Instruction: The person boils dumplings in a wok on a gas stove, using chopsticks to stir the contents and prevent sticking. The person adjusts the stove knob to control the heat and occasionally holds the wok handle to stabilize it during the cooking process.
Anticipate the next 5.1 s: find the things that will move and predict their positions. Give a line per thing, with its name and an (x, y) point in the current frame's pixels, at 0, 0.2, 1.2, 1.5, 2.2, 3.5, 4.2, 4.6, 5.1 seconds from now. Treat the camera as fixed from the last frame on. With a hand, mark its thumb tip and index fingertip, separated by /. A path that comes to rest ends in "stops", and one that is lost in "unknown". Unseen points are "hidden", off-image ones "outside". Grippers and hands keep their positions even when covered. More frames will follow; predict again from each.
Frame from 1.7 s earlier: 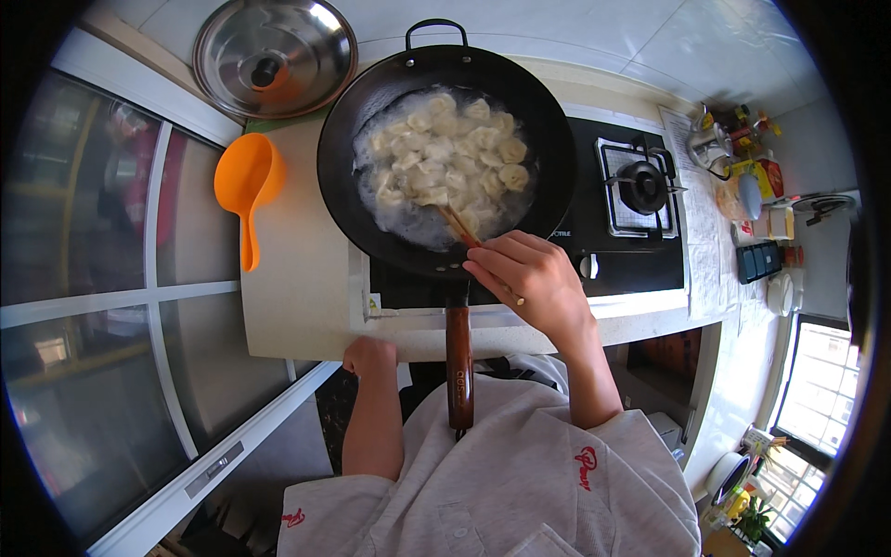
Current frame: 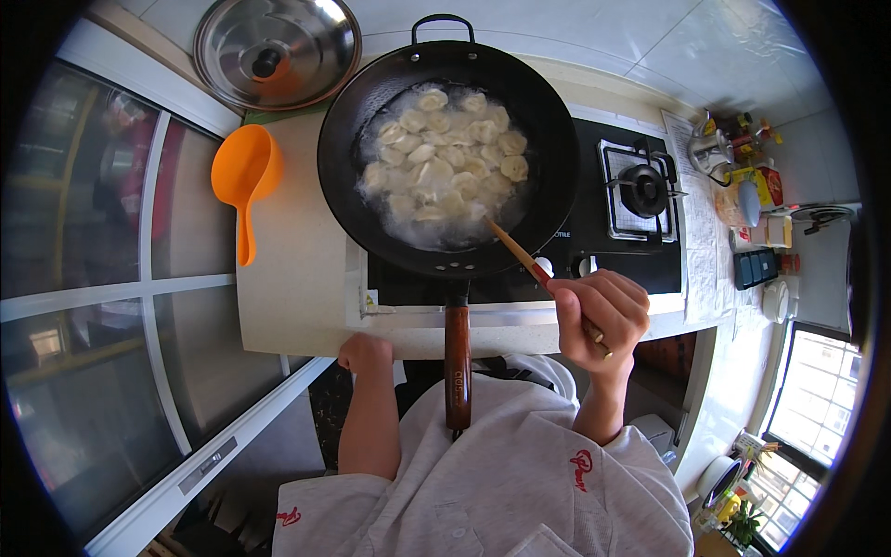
pair of wooden chopsticks with red handles: (544, 278) (544, 278) (549, 269) (552, 277) (553, 272) (508, 281) (513, 276) (525, 282) (530, 296)
right hand: (557, 280)/(561, 292) (555, 282)/(561, 291) (543, 272)/(556, 279) (551, 267)/(561, 279) (548, 271)/(562, 279) (497, 295)/(510, 294) (504, 288)/(517, 287) (516, 293)/(529, 295) (534, 307)/(540, 312)

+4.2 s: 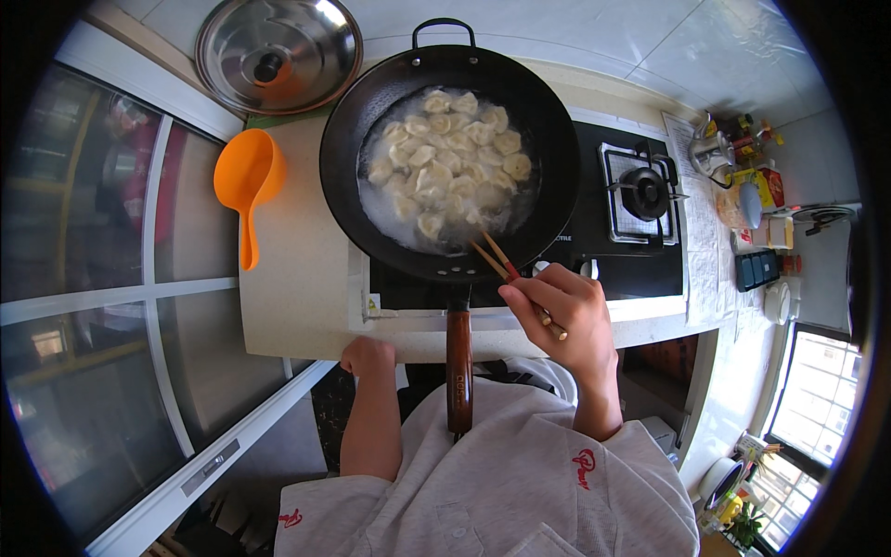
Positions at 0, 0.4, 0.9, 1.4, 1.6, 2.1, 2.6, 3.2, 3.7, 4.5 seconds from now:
pair of wooden chopsticks with red handles: (514, 281) (525, 287) (530, 302) (526, 300) (521, 302) (475, 196) (541, 182) (474, 151) (570, 255) (655, 338)
right hand: (505, 293)/(518, 292) (517, 298)/(529, 300) (534, 312)/(540, 317) (529, 312)/(537, 315) (523, 314)/(531, 309) (479, 225)/(500, 219) (539, 160)/(558, 183) (457, 151)/(483, 160) (588, 236)/(594, 258) outside

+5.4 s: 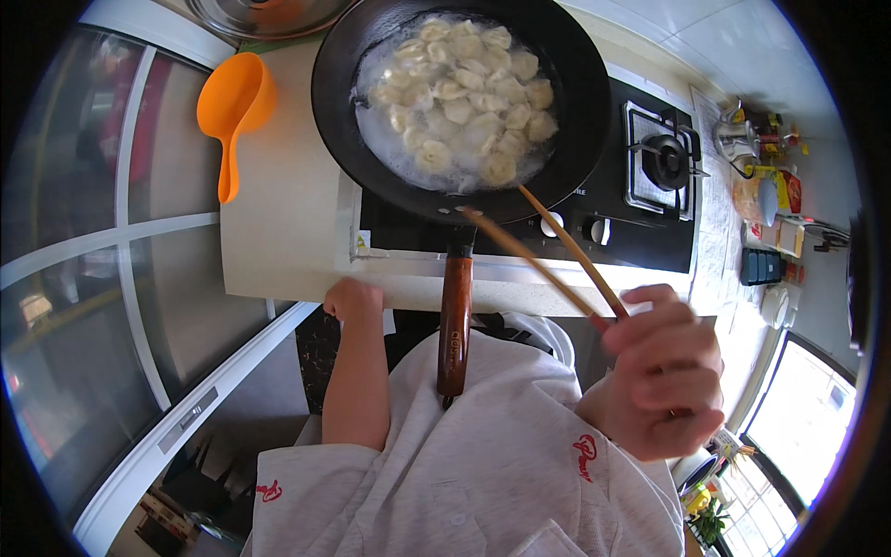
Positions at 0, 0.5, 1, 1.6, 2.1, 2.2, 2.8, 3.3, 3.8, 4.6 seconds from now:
pair of wooden chopsticks with red handles: (592, 299) (593, 290) (668, 311) (571, 263) (633, 272) (660, 266) (650, 244) (658, 240) (647, 246) (655, 216)
right hand: (709, 415)/(628, 392) (722, 359)/(644, 322) (753, 352)/(701, 340) (586, 235)/(585, 262) (710, 273)/(668, 276) (748, 287)/(702, 281) (719, 259)/(676, 254) (715, 252)/(677, 249) (715, 243)/(672, 248) (696, 208)/(672, 220)

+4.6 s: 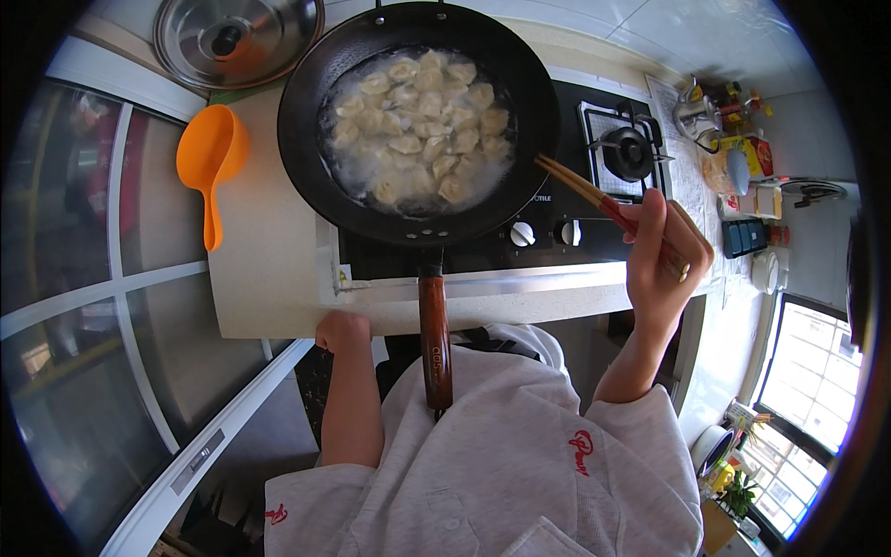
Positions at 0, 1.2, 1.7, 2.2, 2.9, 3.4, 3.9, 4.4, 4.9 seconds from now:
pair of wooden chopsticks with red handles: (610, 209) (588, 205) (592, 207) (585, 206) (419, 213) (448, 166) (567, 209) (568, 237) (571, 240)
left hand: (357, 329)/(350, 333) (358, 322)/(350, 330) (359, 323)/(350, 332) (358, 323)/(350, 329) (358, 323)/(352, 332) (361, 323)/(352, 331) (358, 324)/(351, 331) (355, 321)/(346, 320) (356, 317)/(344, 310)
right hand: (648, 193)/(628, 209) (609, 157)/(607, 183) (614, 162)/(608, 187) (606, 168)/(601, 191) (416, 238)/(426, 220) (452, 187)/(461, 185) (572, 199)/(573, 200) (593, 223)/(592, 245) (598, 228)/(595, 243)

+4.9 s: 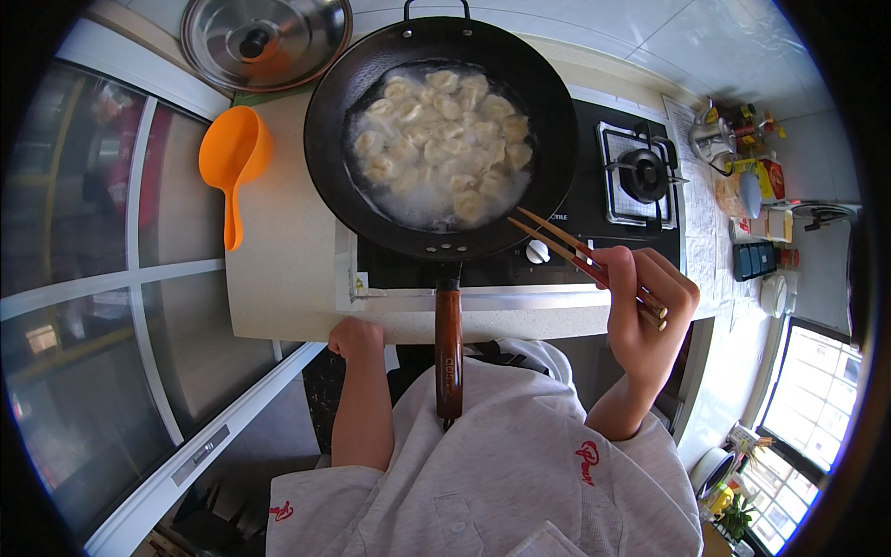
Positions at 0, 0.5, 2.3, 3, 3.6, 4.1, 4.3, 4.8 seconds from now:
pair of wooden chopsticks with red handles: (585, 260) (584, 262) (585, 275) (585, 275) (583, 277) (592, 275) (591, 274) (562, 237)
left hand: (369, 324)/(357, 316) (369, 335)/(358, 327) (366, 323)/(353, 329) (368, 335)/(356, 328) (367, 338)/(359, 318) (368, 340)/(359, 320) (366, 345)/(359, 328) (367, 349)/(363, 334)
right hand: (611, 250)/(607, 264) (612, 252)/(605, 264) (630, 261)/(607, 273) (634, 261)/(608, 272) (625, 264)/(602, 278) (637, 265)/(615, 275) (635, 265)/(612, 276) (569, 229)/(571, 231)

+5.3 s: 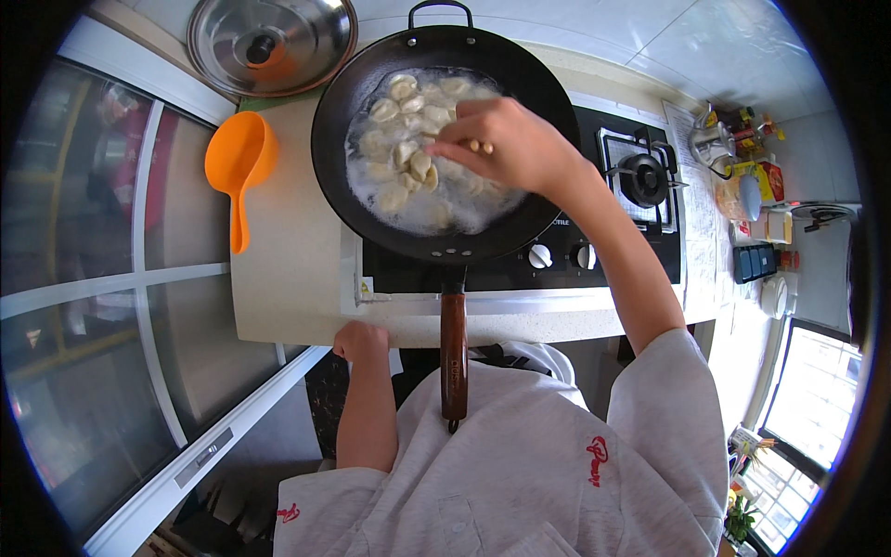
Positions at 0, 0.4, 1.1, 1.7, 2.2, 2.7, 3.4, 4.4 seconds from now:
pair of wooden chopsticks with red handles: (454, 143) (539, 146) (451, 95) (577, 276) (585, 269) (600, 272) (569, 297) (534, 321)
right hand: (438, 153)/(445, 144) (511, 142)/(527, 149) (435, 78)/(450, 88) (633, 273)/(596, 277) (618, 265)/(599, 272) (649, 292)/(624, 287) (623, 302)/(592, 298) (550, 346)/(546, 339)

